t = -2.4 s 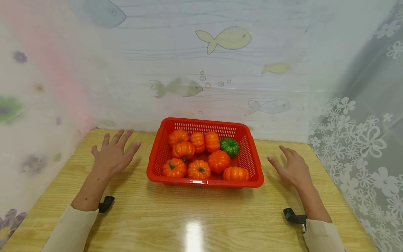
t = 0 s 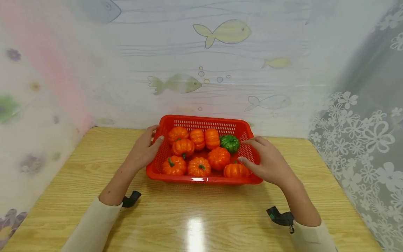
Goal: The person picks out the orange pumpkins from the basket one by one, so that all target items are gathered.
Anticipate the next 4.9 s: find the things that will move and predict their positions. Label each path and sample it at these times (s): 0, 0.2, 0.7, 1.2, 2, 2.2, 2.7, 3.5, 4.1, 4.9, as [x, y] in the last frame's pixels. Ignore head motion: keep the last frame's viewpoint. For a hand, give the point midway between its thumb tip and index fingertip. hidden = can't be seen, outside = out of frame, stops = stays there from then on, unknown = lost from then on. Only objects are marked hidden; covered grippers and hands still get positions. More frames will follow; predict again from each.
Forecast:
small orange pumpkin: [236, 172] [236, 172] [236, 172] [234, 171] [237, 172] [237, 172] [241, 170] [249, 148] [256, 139] [268, 133]
right hand: [239, 152] [236, 156] [233, 163] [229, 167] [232, 172] [232, 172] [234, 167] [247, 146] [255, 138] [266, 133]

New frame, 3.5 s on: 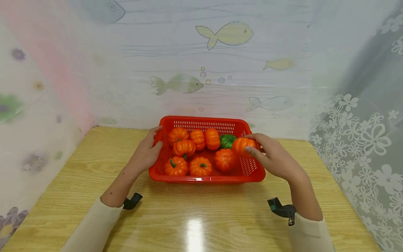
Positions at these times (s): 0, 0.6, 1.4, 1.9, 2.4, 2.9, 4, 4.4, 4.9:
small orange pumpkin: [245, 147] [253, 139] [265, 133] [264, 138] [259, 142] [258, 143] stops
right hand: [243, 145] [252, 138] [264, 133] [262, 138] [259, 143] [257, 144] [258, 134] [252, 135] [240, 140]

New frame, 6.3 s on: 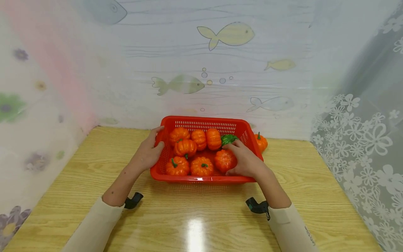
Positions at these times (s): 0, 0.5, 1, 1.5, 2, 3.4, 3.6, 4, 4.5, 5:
small orange pumpkin: [225, 160] [226, 159] [228, 158] [231, 154] [233, 147] [263, 134] [267, 134] [273, 134] [277, 138] [279, 143]
right hand: [222, 161] [223, 159] [223, 157] [223, 153] [228, 145] [261, 131] [264, 132] [270, 134] [276, 137] [279, 143]

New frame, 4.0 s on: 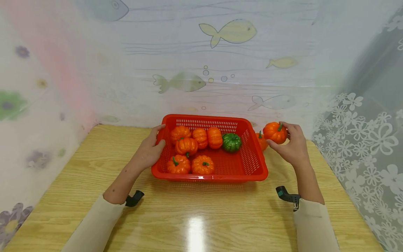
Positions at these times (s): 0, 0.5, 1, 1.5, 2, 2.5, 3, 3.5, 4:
small orange pumpkin: [275, 133] [279, 137] [281, 143] stops
right hand: [271, 133] [278, 136] [280, 142] [278, 143] [281, 139] [277, 131] [263, 130] [243, 137] [219, 153]

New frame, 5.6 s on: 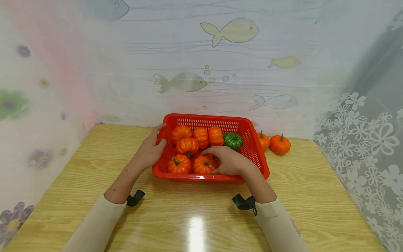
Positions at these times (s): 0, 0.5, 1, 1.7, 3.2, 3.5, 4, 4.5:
small orange pumpkin: [204, 165] [209, 162] [216, 157] [232, 151] [279, 132] [285, 131] [294, 134] [300, 137]
right hand: [203, 165] [207, 161] [215, 157] [231, 151] [279, 130] [288, 129] [297, 131] [303, 135]

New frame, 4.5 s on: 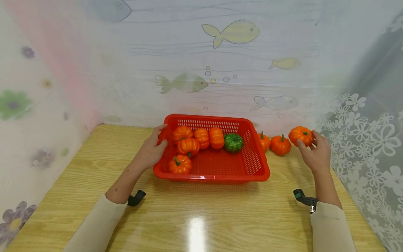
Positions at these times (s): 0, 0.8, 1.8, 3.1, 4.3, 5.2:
small orange pumpkin: [301, 137] [302, 146] stops
right hand: [304, 135] [305, 144] [306, 140] [261, 134] [214, 152] [190, 161]

